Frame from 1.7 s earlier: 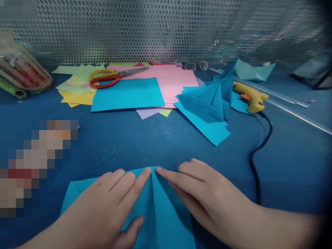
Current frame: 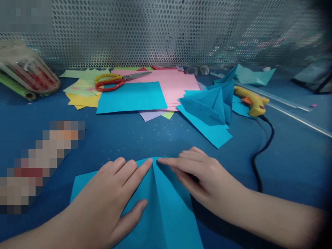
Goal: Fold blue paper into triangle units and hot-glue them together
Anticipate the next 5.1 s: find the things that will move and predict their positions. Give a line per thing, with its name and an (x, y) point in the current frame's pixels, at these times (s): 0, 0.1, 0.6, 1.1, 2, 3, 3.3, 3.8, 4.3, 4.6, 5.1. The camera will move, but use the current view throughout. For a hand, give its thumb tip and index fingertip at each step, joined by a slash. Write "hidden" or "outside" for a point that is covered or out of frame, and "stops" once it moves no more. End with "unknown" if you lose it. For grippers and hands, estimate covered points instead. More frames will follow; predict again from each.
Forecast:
large blue paper sheet: (137, 202) (138, 201) (137, 201) (138, 200) (142, 206) (142, 211) (146, 204) (144, 208) (144, 208) (141, 203) (130, 192)
narrow blue paper strip: hidden hidden hidden hidden (185, 195) (188, 195) (186, 180) (186, 188) (187, 176) (180, 170) (181, 170)
left hand: (140, 195)/(153, 163) (140, 194)/(153, 162) (141, 193)/(153, 162) (142, 190)/(153, 168) (144, 186)/(154, 169) (160, 248)/(166, 178) (156, 224)/(163, 175) (152, 216)/(165, 178) (153, 228)/(167, 179) (153, 215)/(162, 173) (147, 204)/(169, 177)
right hand: (177, 163)/(157, 166) (176, 163)/(156, 166) (179, 165)/(156, 164) (180, 164)/(158, 165) (174, 159)/(161, 162) (170, 167)/(161, 162) (170, 153)/(162, 156) (169, 162)/(162, 166) (174, 167)/(163, 165) (172, 159)/(160, 162) (171, 160)/(162, 164)

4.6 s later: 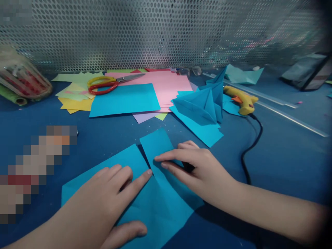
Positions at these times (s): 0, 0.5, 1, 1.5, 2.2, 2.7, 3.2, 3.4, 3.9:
large blue paper sheet: (132, 206) (121, 196) (122, 197) (122, 197) (119, 193) stops
narrow blue paper strip: (171, 172) (172, 171) (175, 172) (176, 174) (176, 176) (175, 177) (176, 179) stops
left hand: (144, 218)/(153, 175) (138, 207)/(160, 179) (132, 209)/(167, 194) (155, 234)/(173, 203) (153, 219)/(178, 210) (152, 230)/(177, 214) (157, 234)/(177, 213) (155, 227)/(177, 216) (155, 226)/(179, 217)
right hand: (163, 161)/(152, 164) (162, 162)/(154, 166) (164, 172)/(156, 168) (168, 187)/(154, 168) (176, 198)/(154, 167) (178, 199)/(154, 168) (184, 205)/(154, 167) stops

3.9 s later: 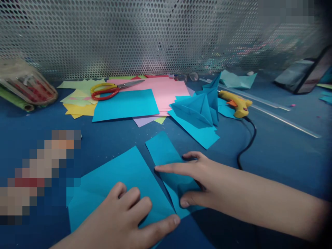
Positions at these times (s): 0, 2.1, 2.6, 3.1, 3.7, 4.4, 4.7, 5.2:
large blue paper sheet: (122, 194) (154, 183) (155, 179) (162, 188) (158, 185) (159, 188) stops
narrow blue paper strip: (175, 180) (191, 131) stops
left hand: (156, 225)/(178, 215) (146, 237)/(157, 210) (126, 223)/(147, 222) unknown
right hand: (184, 204)/(157, 168) (181, 191)/(180, 198) (183, 196)/(188, 200) (174, 178)/(190, 188) (174, 167)/(174, 176) (184, 172)/(160, 166) (191, 173)/(161, 167) (192, 175)/(163, 168)

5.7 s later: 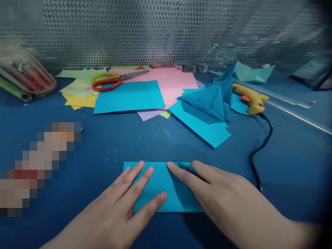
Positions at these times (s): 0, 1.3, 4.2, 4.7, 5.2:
large blue paper sheet: (165, 187) (159, 184) (147, 202) (143, 212) (147, 212)
left hand: (141, 208)/(164, 194) (135, 212)/(154, 196) unknown
right hand: (205, 179)/(170, 166) (173, 195)/(153, 189) (170, 183)/(155, 145) (158, 192)/(146, 158) (154, 228)/(146, 142)

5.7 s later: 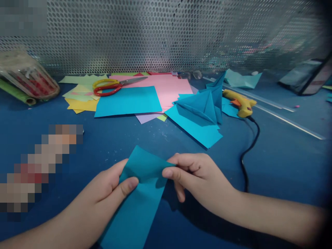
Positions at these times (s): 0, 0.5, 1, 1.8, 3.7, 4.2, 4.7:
large blue paper sheet: (137, 201) (145, 208) (145, 204) (145, 201) (163, 170) (178, 187) (175, 180)
left hand: (149, 170)/(155, 172) (153, 189)/(161, 174) (150, 183)/(160, 171) (147, 183)/(155, 169) (132, 155)/(137, 150) (138, 168)/(143, 154) (125, 169)/(143, 165)
right hand: (156, 168)/(170, 189) (151, 208)/(180, 212) (175, 222)/(187, 206) (160, 177)/(184, 205) unknown

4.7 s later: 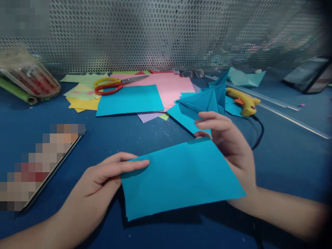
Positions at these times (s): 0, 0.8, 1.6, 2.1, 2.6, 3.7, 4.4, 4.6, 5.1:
large blue paper sheet: (179, 180) (154, 181) (161, 195) (162, 189) (157, 193) (160, 166) (166, 169) stops
left hand: (128, 169)/(146, 165) (125, 165)/(145, 166) (122, 174)/(155, 176) (124, 170)/(153, 169) (137, 173)/(137, 194) (128, 172)/(141, 178) (141, 204)/(162, 191) (138, 205)/(156, 190) (140, 210)/(155, 191)
right hand: (198, 136)/(191, 130) (165, 170)/(162, 123) (165, 162)/(164, 169) (174, 144)/(167, 152) (171, 233)/(163, 217) (170, 170)/(185, 188) (170, 173)/(191, 191) (175, 175)/(192, 189) (175, 173)/(195, 184)

